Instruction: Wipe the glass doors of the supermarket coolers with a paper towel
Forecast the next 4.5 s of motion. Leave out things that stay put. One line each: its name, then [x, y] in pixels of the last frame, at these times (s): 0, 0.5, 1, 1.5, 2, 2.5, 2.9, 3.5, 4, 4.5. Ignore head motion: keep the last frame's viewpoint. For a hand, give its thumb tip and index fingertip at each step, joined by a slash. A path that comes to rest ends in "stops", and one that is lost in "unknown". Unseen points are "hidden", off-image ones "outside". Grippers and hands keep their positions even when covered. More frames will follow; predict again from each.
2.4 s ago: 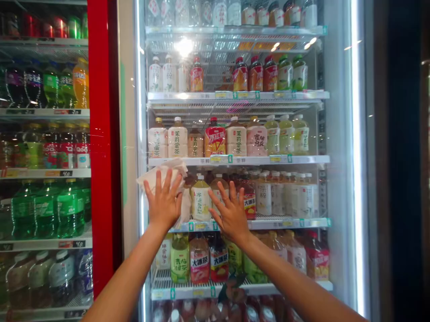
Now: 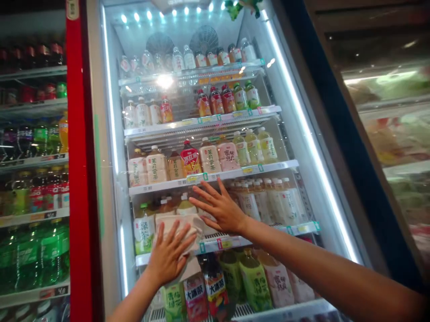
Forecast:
white paper towel: [179, 241] [151, 223] [173, 210] [211, 191] [275, 206] [250, 233] [204, 231] [160, 235] [172, 245] [208, 310]
left hand: [188, 240]/[193, 221] [163, 230]/[163, 212] [180, 226]/[189, 210] [230, 210]/[234, 190] [277, 214]/[288, 198] [247, 239]/[263, 225] [206, 237]/[217, 219] [166, 253]/[175, 236] [182, 272]/[185, 251] [201, 304]/[207, 288]
right hand: [201, 213]/[189, 197] [195, 216]/[182, 201] [234, 212]/[218, 204] [275, 213]/[267, 196] [299, 201]/[305, 182] [299, 201]/[304, 182] [250, 205]/[250, 186] [212, 220]/[211, 200] [215, 244]/[213, 226] [221, 293]/[219, 264]

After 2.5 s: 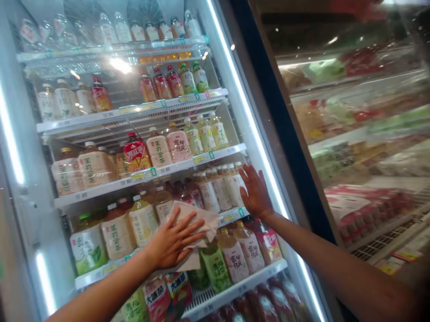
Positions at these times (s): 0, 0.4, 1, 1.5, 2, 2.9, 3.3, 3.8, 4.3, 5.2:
white paper towel: [193, 231] [141, 240] [86, 258] [110, 263] outside [142, 201] [119, 197] [124, 204] [134, 215] hidden
left hand: [191, 238]/[205, 220] [147, 245]/[153, 225] [98, 276]/[104, 255] [123, 291]/[123, 268] [145, 321]/[154, 301] [108, 237]/[106, 214] [106, 241]/[97, 223] [106, 242]/[93, 224] [109, 240]/[95, 223] [112, 241]/[99, 224]
right hand: [241, 187]/[241, 169] [191, 201]/[184, 182] [156, 224]/[149, 203] [160, 250]/[150, 233] [158, 308]/[153, 276] [144, 220]/[136, 197] [129, 237]/[109, 223] [135, 234]/[118, 213] [149, 239]/[128, 225] [190, 207]/[187, 185]

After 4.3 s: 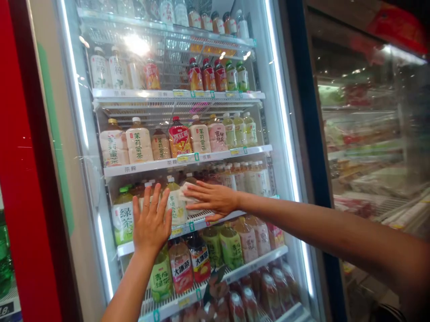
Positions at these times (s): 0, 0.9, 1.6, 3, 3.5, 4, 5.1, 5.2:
white paper towel: [189, 189] hidden [185, 121] [226, 153] hidden hidden [207, 204] [208, 215]
left hand: [170, 208]/[169, 189] [172, 209]/[172, 190] [172, 213]/[174, 195] [181, 228]/[188, 206] [228, 195]/[241, 175] [234, 195]/[242, 175] [178, 251]/[176, 229] [182, 250]/[181, 228]
right hand: [203, 211]/[186, 197] [239, 188]/[246, 167] [172, 168]/[164, 145] [217, 188]/[211, 169] [253, 178]/[264, 156] [263, 185]/[275, 162] [195, 239]/[197, 210] [201, 243]/[200, 215]

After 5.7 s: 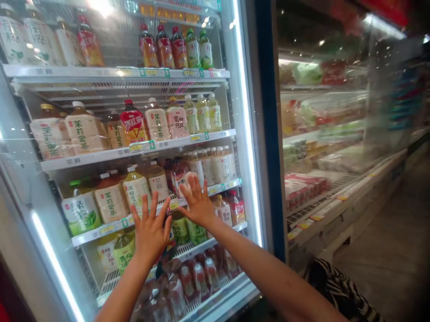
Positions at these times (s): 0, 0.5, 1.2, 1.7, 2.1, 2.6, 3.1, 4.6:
white paper towel: [191, 181] [179, 181] [161, 182] [125, 204] [112, 217] [175, 183] hidden [152, 145]
left hand: [170, 216]/[169, 197] [175, 217]/[177, 199] [136, 229]/[134, 210] [107, 241]/[100, 222] [100, 244]/[96, 223] [141, 218]/[141, 199] [180, 204]/[185, 186] [119, 197]/[117, 174]
right hand: [176, 213]/[179, 191] [202, 201]/[213, 181] [150, 223]/[149, 197] [123, 239]/[115, 210] [123, 244]/[108, 219] [173, 213]/[166, 191] [203, 197]/[213, 175] [150, 179]/[144, 154]

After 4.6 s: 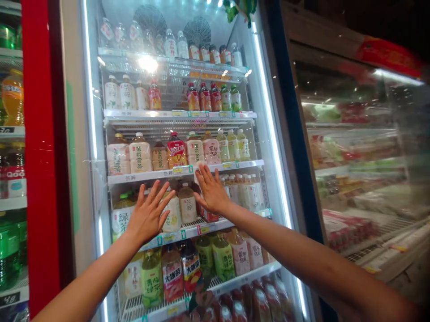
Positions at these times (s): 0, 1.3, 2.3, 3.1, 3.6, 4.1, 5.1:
white paper towel: [202, 169] [167, 158] [229, 186] [259, 182] [245, 206] [237, 201] [197, 192]
left hand: [171, 212]/[176, 191] [149, 222]/[146, 198] [211, 200]/[215, 179] [226, 197]/[233, 179] [218, 204]/[224, 185] [194, 215]/[198, 195] [181, 238]/[178, 215]
right hand: [195, 198]/[197, 176] [160, 198]/[158, 170] [217, 210]/[226, 183] [244, 202]/[258, 179] [231, 224]/[242, 198] [222, 220]/[232, 195] [184, 231]/[192, 201]

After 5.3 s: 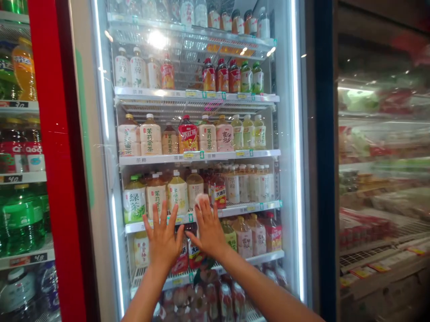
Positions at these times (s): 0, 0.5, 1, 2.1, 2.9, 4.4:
white paper towel: [202, 201] [198, 227] [229, 220] hidden [200, 199] [196, 220]
left hand: [182, 227]/[178, 207] [184, 235]/[183, 216] [214, 231]/[217, 213] [240, 235]/[242, 219] [173, 234]/[173, 219] [178, 236]/[173, 220]
right hand: [187, 230]/[195, 203] [187, 245]/[190, 222] [216, 236]/[224, 215] [250, 224]/[265, 209] [185, 228]/[193, 208] [183, 235]/[183, 216]

